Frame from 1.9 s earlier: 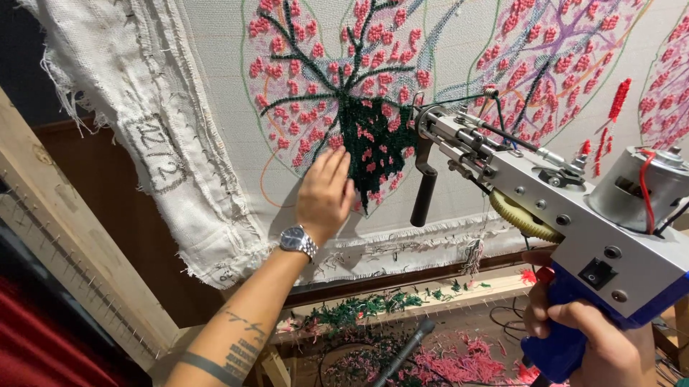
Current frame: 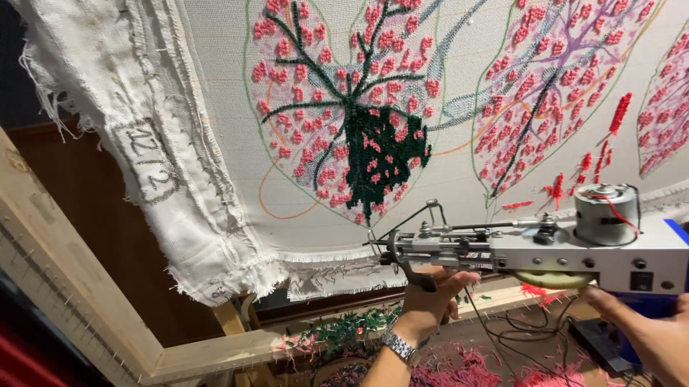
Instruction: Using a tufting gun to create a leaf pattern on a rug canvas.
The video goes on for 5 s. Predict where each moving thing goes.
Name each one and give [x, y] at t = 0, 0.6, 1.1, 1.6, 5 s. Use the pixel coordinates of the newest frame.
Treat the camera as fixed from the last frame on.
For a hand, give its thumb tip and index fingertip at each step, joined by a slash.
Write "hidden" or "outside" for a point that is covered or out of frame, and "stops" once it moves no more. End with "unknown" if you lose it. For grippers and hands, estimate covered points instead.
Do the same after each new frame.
silver and blue tufting gun: [560, 254] [584, 250] [583, 251] [551, 252] [488, 220]
left hand: [461, 273]/[460, 289] [470, 267]/[482, 276] [462, 269]/[458, 293] [440, 284]/[455, 282] [393, 263]/[400, 252]

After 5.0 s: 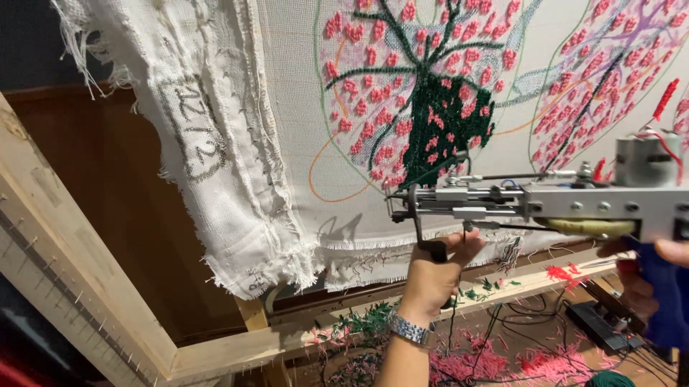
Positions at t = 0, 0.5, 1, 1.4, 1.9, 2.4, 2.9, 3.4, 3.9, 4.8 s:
silver and blue tufting gun: [598, 202] [627, 219] [619, 193] [626, 174] [619, 175] [584, 167] [548, 174] [555, 179] [551, 177] [550, 164]
left hand: [471, 248]/[478, 236] [481, 236]/[473, 230] [448, 226]/[456, 232] [449, 213]/[457, 219] [444, 214]/[454, 221] [433, 207]/[444, 213] [419, 193]/[430, 202] [419, 196]/[430, 202] [418, 197]/[431, 207] [415, 186]/[424, 191]

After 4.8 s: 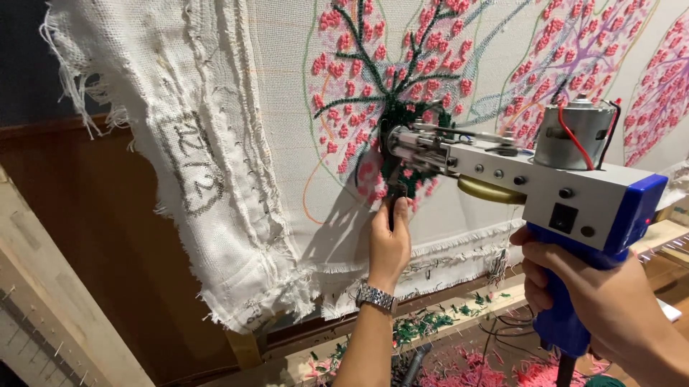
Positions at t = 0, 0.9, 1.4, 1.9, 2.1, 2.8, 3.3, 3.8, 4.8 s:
silver and blue tufting gun: [515, 173] [580, 212] [587, 216] [567, 217] [565, 213] [570, 180] [551, 175] [525, 183] [528, 182]
left hand: [402, 201]/[410, 205] [493, 221]/[494, 227] [474, 229]/[483, 236] [459, 236]/[470, 243] [460, 225]/[464, 239] [436, 212]/[446, 211] [427, 210]/[439, 209] [413, 207]/[409, 201] [415, 205]/[418, 206]
right hand: [529, 249]/[523, 243] [629, 293]/[603, 272] [640, 290]/[601, 274] [618, 294]/[582, 273] [616, 291]/[584, 270] [621, 271]/[591, 252] [604, 263]/[577, 246] [553, 258]/[543, 242] [561, 263]/[545, 247]

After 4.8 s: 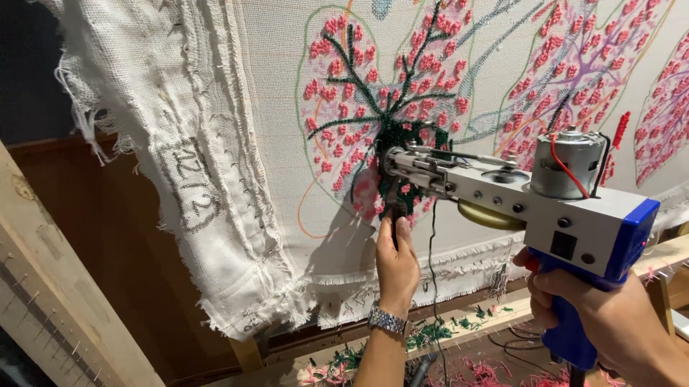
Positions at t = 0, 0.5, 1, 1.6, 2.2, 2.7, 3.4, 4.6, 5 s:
silver and blue tufting gun: [515, 199] [521, 191] [524, 187] [552, 187] [599, 218] [591, 214] [568, 215] [498, 206] [498, 200]
left hand: [404, 218]/[410, 218] [403, 213]/[405, 202] [404, 207]/[406, 197] [431, 216]/[432, 205] [505, 236]/[508, 231] [511, 249]/[502, 252] [492, 238]/[488, 240] [436, 212]/[428, 208] [432, 206]/[431, 203]
right hand: [544, 281]/[530, 264] [545, 275]/[535, 253] [551, 274]/[540, 248] [594, 285]/[574, 257] [636, 310]/[608, 280] [642, 304]/[609, 268] [625, 304]/[595, 274] [524, 288]/[518, 265] [524, 284]/[520, 264]

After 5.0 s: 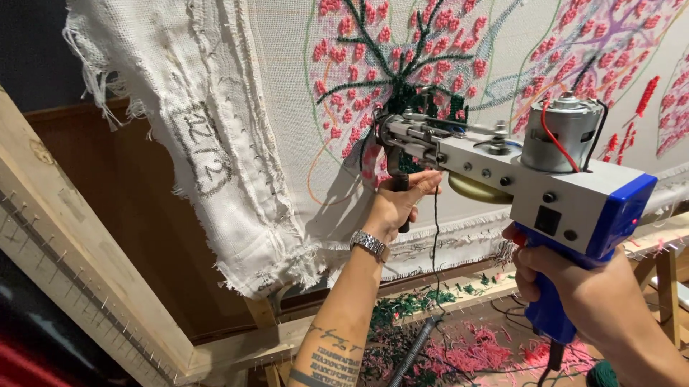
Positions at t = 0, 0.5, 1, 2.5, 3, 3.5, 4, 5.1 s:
silver and blue tufting gun: [506, 173] [511, 165] [540, 171] [547, 174] [546, 172] [518, 167] [507, 184] [511, 182]
left hand: [438, 178]/[438, 176] [439, 169]/[438, 172] [454, 198]/[463, 186] [459, 212]/[467, 215] [461, 221]/[463, 224] [444, 187]/[449, 190] [433, 184]/[434, 179] [430, 185]/[434, 178]
right hand: [525, 257]/[523, 237] [528, 254]/[524, 228] [582, 281]/[564, 246] [601, 275]/[579, 246] [603, 279]/[576, 244] [548, 260]/[538, 231] [518, 266]/[515, 247] [519, 262]/[515, 247]

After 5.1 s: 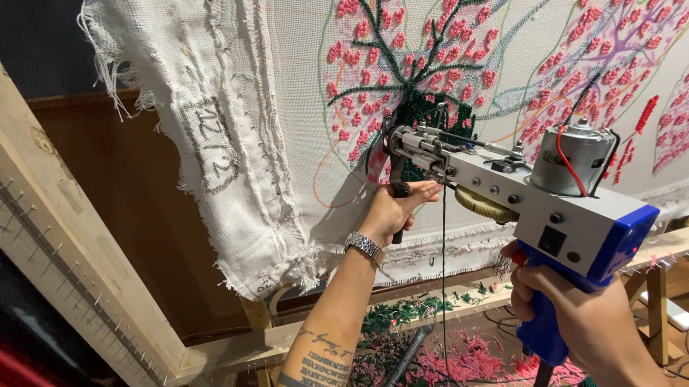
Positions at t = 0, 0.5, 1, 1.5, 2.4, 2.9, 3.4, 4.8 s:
silver and blue tufting gun: [515, 190] [515, 185] [518, 175] [542, 175] [568, 184] [551, 175] [526, 187] [532, 173]
left hand: [433, 190]/[436, 184] [432, 182]/[435, 181] [432, 174]/[435, 173] [455, 189]/[460, 177] [477, 222]/[470, 226] [470, 215]/[469, 216] [457, 188]/[451, 182] [449, 175]/[450, 172]
right hand: [523, 269]/[518, 255] [520, 266]/[516, 251] [524, 258]/[514, 243] [574, 279]/[557, 238] [613, 289]/[588, 255] [594, 280]/[570, 243] [538, 275]/[535, 253] [538, 255]/[527, 242]

